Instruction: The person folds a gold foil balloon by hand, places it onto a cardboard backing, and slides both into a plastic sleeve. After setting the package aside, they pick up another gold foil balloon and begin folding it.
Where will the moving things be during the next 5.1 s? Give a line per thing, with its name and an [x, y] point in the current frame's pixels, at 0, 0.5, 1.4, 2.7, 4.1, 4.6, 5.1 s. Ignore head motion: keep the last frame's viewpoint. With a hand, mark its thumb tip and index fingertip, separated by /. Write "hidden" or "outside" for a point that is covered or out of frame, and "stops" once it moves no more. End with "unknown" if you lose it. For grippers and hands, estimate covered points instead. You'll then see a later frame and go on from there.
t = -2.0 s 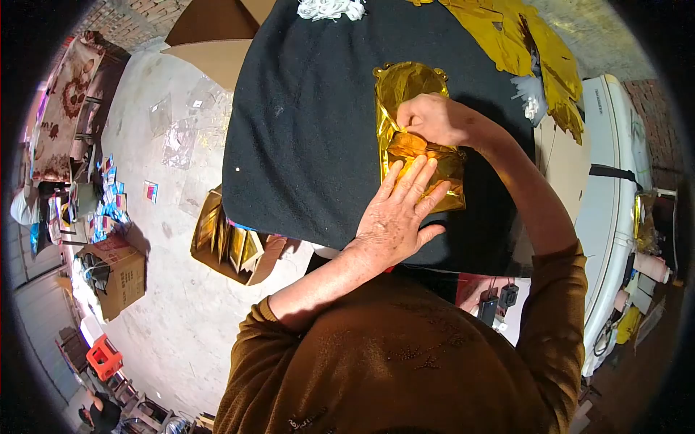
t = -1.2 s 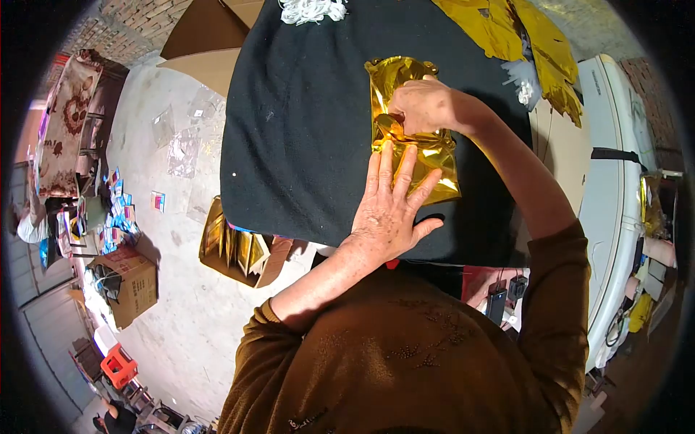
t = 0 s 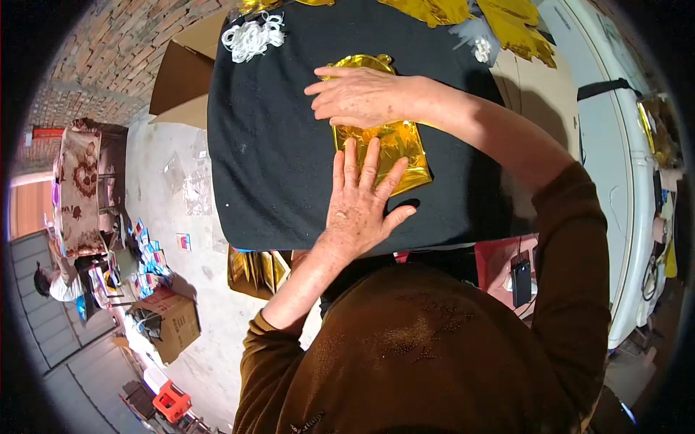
gold foil balloon: [378, 130] [412, 156] [408, 156] [390, 201] [392, 206] [390, 177] [383, 162]
left hand: [412, 208]/[406, 160] [372, 231]/[402, 191] [322, 170]/[325, 122] [385, 167]/[391, 127] [388, 187]/[391, 130] [375, 173]/[393, 125] [358, 181]/[365, 144]
right hand: [335, 122]/[323, 114] [375, 131]/[368, 113] [400, 130]/[413, 133] [415, 184]/[416, 190] [419, 208]/[404, 195] [415, 191]/[410, 183] [416, 182]/[410, 174]

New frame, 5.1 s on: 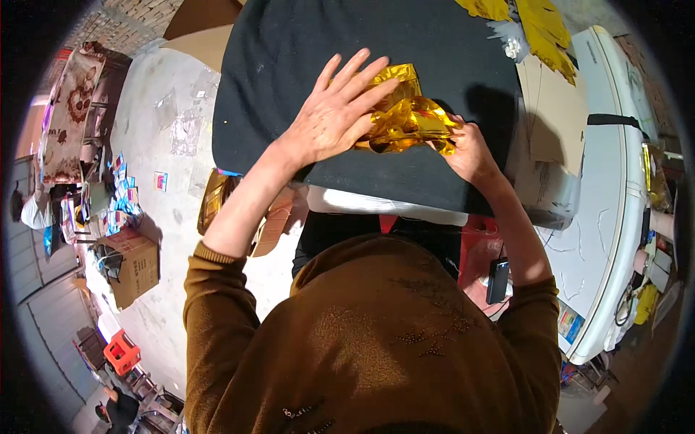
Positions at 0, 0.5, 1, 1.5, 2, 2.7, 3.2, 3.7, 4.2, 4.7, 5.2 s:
gold foil balloon: [400, 114] [382, 115] [379, 113] [377, 112] [378, 112] [385, 115] [380, 114] [377, 113] [374, 113] stops
left hand: [376, 118]/[394, 83] [366, 166]/[355, 151] [366, 156]/[349, 157] [365, 151]/[352, 144] [362, 151]/[352, 151] [350, 112]/[362, 89] [356, 129]/[362, 108] [361, 131]/[367, 108] [342, 120]/[346, 102] [351, 120]/[339, 121] [410, 148]/[415, 101]
right hand: [427, 141]/[423, 132] [426, 139]/[425, 131] [418, 131]/[431, 135] [416, 128]/[432, 137] [420, 133]/[423, 122] [428, 132]/[430, 125] [418, 114]/[424, 117] [414, 110]/[422, 113] [416, 116]/[421, 111] [412, 107]/[420, 112] [414, 108]/[421, 110]

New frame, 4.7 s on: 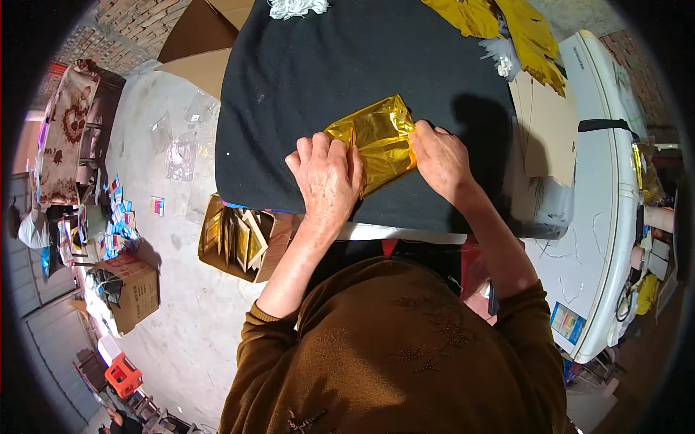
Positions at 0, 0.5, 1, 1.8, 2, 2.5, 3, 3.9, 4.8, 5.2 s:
left hand: [354, 152]/[342, 152] [412, 177]/[417, 132] [416, 182]/[401, 130] [411, 177]/[402, 131] [402, 169]/[401, 130] [396, 170]/[394, 127] [401, 168]/[388, 132] [398, 168]/[403, 131] unknown
right hand: [412, 135]/[420, 139] [414, 135]/[420, 137] [413, 136]/[421, 139] [418, 196]/[416, 167] [409, 206]/[415, 170] [374, 170]/[375, 120] [376, 148]/[383, 106] [396, 97]/[393, 94] [390, 92]/[401, 105] [408, 104]/[400, 110]

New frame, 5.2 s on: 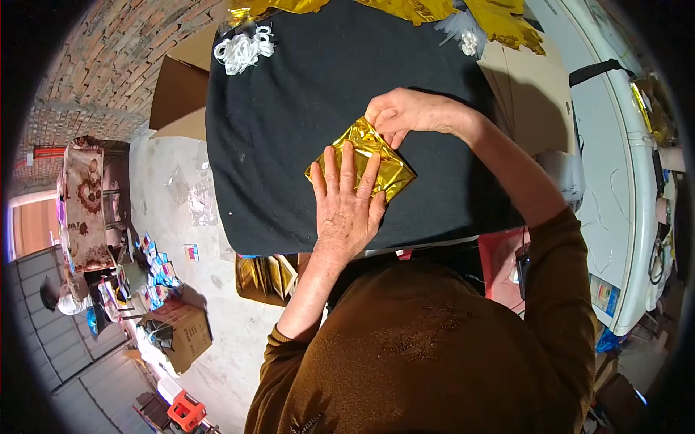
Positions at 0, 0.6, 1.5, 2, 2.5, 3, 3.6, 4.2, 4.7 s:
gold foil balloon: [361, 169] [361, 170] [359, 170] [365, 168] [349, 186] [341, 209] [340, 207] [239, 231] [244, 222]
cardboard backing card: [526, 102] [526, 102] [526, 102] [526, 102] [526, 102] [526, 102] [517, 101] [361, 153] [364, 159]
left hand: [379, 192]/[375, 155] [380, 191]/[375, 155] [381, 194]/[375, 154] [379, 189]/[349, 148] [337, 214]/[317, 182] [327, 224]/[328, 217] [327, 220]/[329, 213] [233, 251]/[228, 240] [238, 243]/[237, 235]
right hand: [371, 126]/[368, 132] [366, 123]/[365, 126] [349, 135]/[362, 128] [363, 135]/[367, 127] [355, 149]/[357, 141] [489, 87]/[524, 55] [519, 113]/[526, 107] [388, 180]/[382, 171] [384, 216]/[380, 183]

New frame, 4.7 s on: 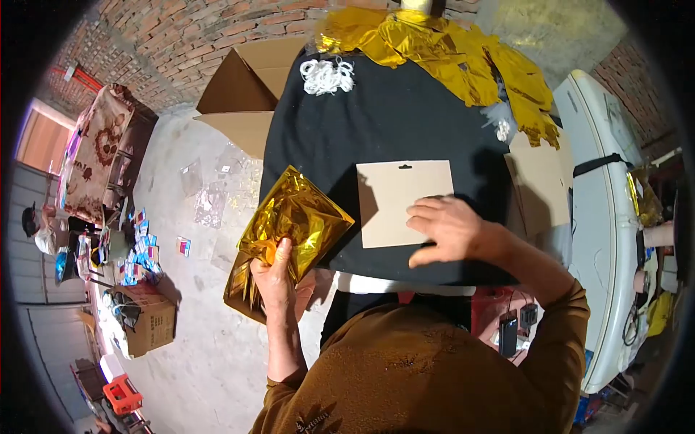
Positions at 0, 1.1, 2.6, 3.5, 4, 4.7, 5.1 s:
gold foil balloon: [295, 222] [292, 219] [398, 181] [415, 196] [412, 202] stops
left hand: [285, 239]/[283, 233] [280, 235]/[279, 233] [387, 186]/[387, 180] [389, 213]/[407, 201] [389, 229]/[406, 213] [430, 218]/[431, 185] [431, 221]/[432, 187]
right hand: [415, 252]/[418, 225] [416, 100]/[412, 102] [458, 184]/[446, 172] [444, 203]/[438, 196] [443, 211]/[437, 204] [442, 209]/[436, 204] [445, 214]/[439, 203]

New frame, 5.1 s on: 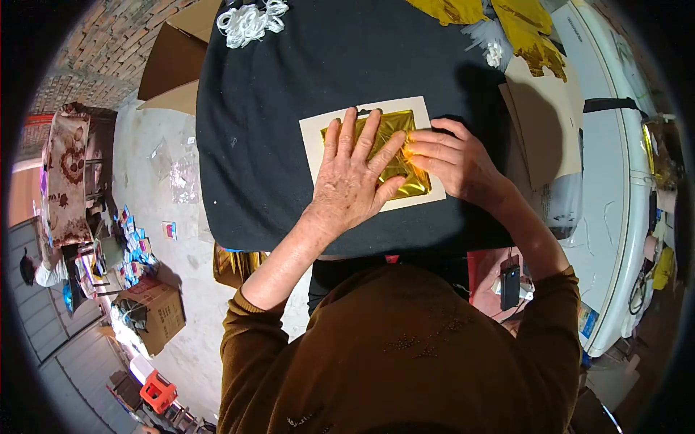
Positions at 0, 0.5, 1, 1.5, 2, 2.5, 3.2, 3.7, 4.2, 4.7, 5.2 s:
gold foil balloon: [376, 157] [370, 158] [381, 157] [380, 157] [378, 158] [378, 158] [394, 195] [420, 225] [420, 230] [434, 229] [420, 215]
cardboard backing card: [372, 156] [372, 156] [372, 156] [372, 156] [372, 156] [373, 155] [389, 189] [414, 216] [410, 217] [418, 214] [400, 205]
left hand: [405, 179]/[402, 134] [403, 180]/[397, 137] [401, 177]/[400, 135] [399, 176]/[400, 135] [401, 176]/[401, 133] [402, 177]/[402, 134] [417, 219]/[423, 175] [439, 249]/[451, 211] [433, 242]/[438, 194] [446, 249]/[433, 192] [531, 228]/[551, 213]
right hand: [423, 169]/[413, 155] [379, 181]/[382, 117] unknown

